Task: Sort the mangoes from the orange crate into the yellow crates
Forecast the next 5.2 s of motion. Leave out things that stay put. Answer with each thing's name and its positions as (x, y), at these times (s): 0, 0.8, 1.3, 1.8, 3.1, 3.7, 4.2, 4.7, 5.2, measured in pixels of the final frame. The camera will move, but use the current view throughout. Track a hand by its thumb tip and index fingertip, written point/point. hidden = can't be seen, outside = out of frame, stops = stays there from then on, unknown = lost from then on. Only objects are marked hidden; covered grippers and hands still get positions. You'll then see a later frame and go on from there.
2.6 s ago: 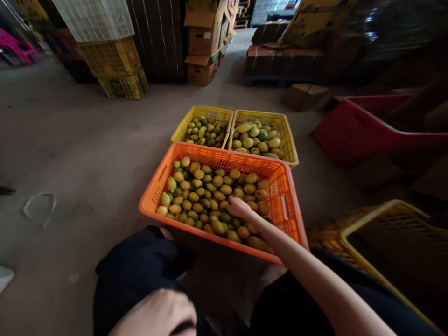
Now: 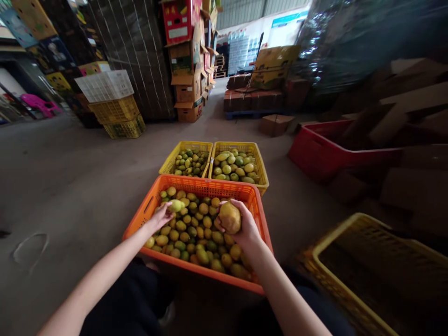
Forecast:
large yellow mango with brown patch: (230, 217) (231, 213) (219, 204) (222, 203) (217, 205) (216, 207) (227, 208) (225, 207) (230, 208)
yellow-green pointed mango: (176, 205) (199, 206) (195, 199) (199, 195) (192, 205) (190, 207) (200, 199) (201, 202) (197, 199)
left hand: (174, 204)/(174, 207) (198, 197)/(208, 202) (190, 188)/(196, 192) (193, 188)/(202, 185) (192, 189)/(198, 197) (189, 188)/(198, 200) (193, 191)/(202, 190) (195, 196)/(202, 193) (192, 192)/(202, 190)
right hand: (231, 200)/(223, 204) (234, 197)/(228, 207) (224, 196)/(225, 197) (223, 199)/(219, 203) (214, 213)/(216, 194) (214, 213)/(215, 196) (233, 198)/(232, 199) (233, 199)/(225, 199) (232, 195)/(226, 196)

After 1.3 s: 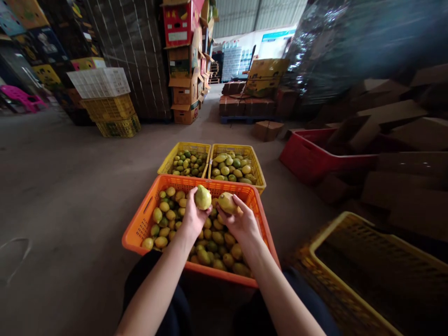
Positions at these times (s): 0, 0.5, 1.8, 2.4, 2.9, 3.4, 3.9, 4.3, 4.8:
large yellow mango with brown patch: (227, 203) (231, 202) (230, 203) (229, 205) (234, 207) (232, 206) (237, 207) stops
yellow-green pointed mango: (203, 198) (207, 194) (203, 203) (201, 205) (207, 198) (207, 201) (203, 198) (207, 197) (212, 198)
left hand: (198, 187)/(203, 190) (200, 186)/(210, 184) (202, 188)/(209, 195) (200, 186)/(210, 198) (200, 190)/(209, 189) (201, 195)/(208, 192) (198, 191)/(208, 189) (201, 188)/(215, 192) (207, 189)/(215, 191)
right hand: (231, 195)/(233, 196) (231, 197)/(228, 201) (228, 210)/(228, 193) (228, 210)/(226, 194) (240, 197)/(239, 198) (239, 199)/(231, 198) (239, 194)/(232, 195) (243, 199)/(230, 199) (236, 196)/(236, 195)

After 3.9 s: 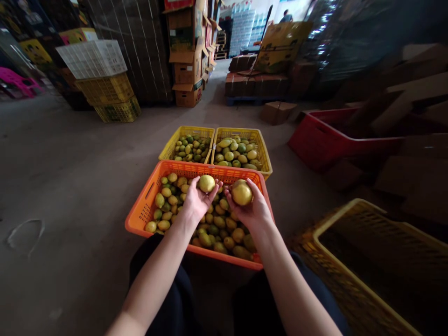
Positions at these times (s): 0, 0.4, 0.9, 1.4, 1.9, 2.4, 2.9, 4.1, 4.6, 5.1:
large yellow mango with brown patch: (242, 193) (243, 193) (241, 193) (245, 202) (243, 200) (236, 194) (243, 183) (241, 184) (236, 190) (239, 196)
yellow-green pointed mango: (206, 184) (210, 183) (215, 184) (213, 196) (215, 196) (210, 187) (210, 176) (207, 178) (204, 178) (204, 179)
left hand: (201, 176)/(211, 175) (203, 174)/(218, 178) (210, 174)/(218, 177) (211, 175)/(223, 186) (211, 175)/(229, 180) (206, 180)/(217, 181) (222, 180)/(210, 167) (200, 167)/(213, 169) stops
right hand: (244, 180)/(237, 181) (249, 185)/(235, 185) (241, 182)/(241, 180) (257, 183)/(242, 188) (253, 182)/(244, 186) (243, 189)/(236, 183) (233, 186)/(247, 173) (252, 174)/(241, 176) (242, 178)/(235, 180) (244, 177)/(234, 183)

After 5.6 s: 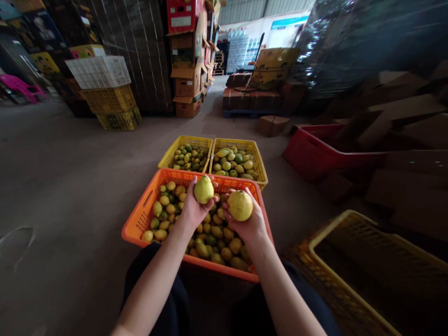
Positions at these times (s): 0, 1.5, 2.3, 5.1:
large yellow mango with brown patch: (240, 205) (219, 243) hidden hidden
left hand: (198, 177)/(210, 178) (189, 193)/(194, 195) (172, 195)/(180, 197) unknown
right hand: (243, 187)/(232, 191) (218, 228)/(214, 235) (242, 205)/(235, 200) (247, 195)/(246, 196)

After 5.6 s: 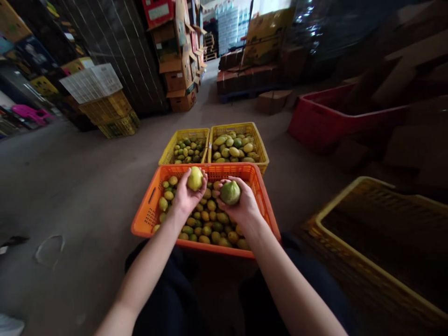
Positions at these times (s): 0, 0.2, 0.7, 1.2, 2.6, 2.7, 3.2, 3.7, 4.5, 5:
green mango: (230, 192) (232, 196) (252, 194) (250, 203) (235, 189) (239, 189) (229, 191) (208, 189) (210, 190) (219, 189)
pale yellow oval mango: (195, 178) (198, 184) (219, 185) (208, 192) (204, 177) (202, 179) (202, 179) (188, 180) (190, 182) (197, 183)
left hand: (189, 170)/(197, 168) (195, 172)/(204, 174) (215, 172)/(224, 176) (204, 178)/(216, 192) (201, 168)/(207, 169) (200, 167)/(207, 169) (200, 167)/(205, 169) (186, 169)/(192, 172) (190, 166)/(193, 172) (198, 169)/(201, 173)
right hand: (228, 178)/(226, 181) (229, 182)/(229, 185) (245, 179)/(246, 182) (241, 186)/(244, 198) (233, 176)/(231, 177) (236, 176)/(235, 177) (224, 179)/(226, 177) (204, 179)/(205, 178) (204, 179)/(205, 179) (213, 176)/(215, 176)

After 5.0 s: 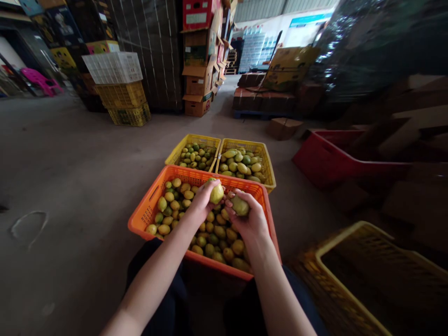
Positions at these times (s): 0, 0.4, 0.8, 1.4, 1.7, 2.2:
green mango: (240, 205) (240, 199) (240, 198) (237, 189) (239, 184) (239, 184)
pale yellow oval mango: (216, 193) (212, 188) (209, 187) (219, 179) stops
left hand: (221, 180)/(221, 184) (207, 178)/(214, 180) (205, 178)/(215, 185) (214, 175)/(219, 177) (227, 190)/(220, 180) (227, 193)/(218, 173)
right hand: (236, 191)/(237, 192) (243, 188)/(241, 190) (244, 186)/(236, 192) (240, 184)/(237, 181) (237, 188)/(243, 181) (231, 193)/(247, 180)

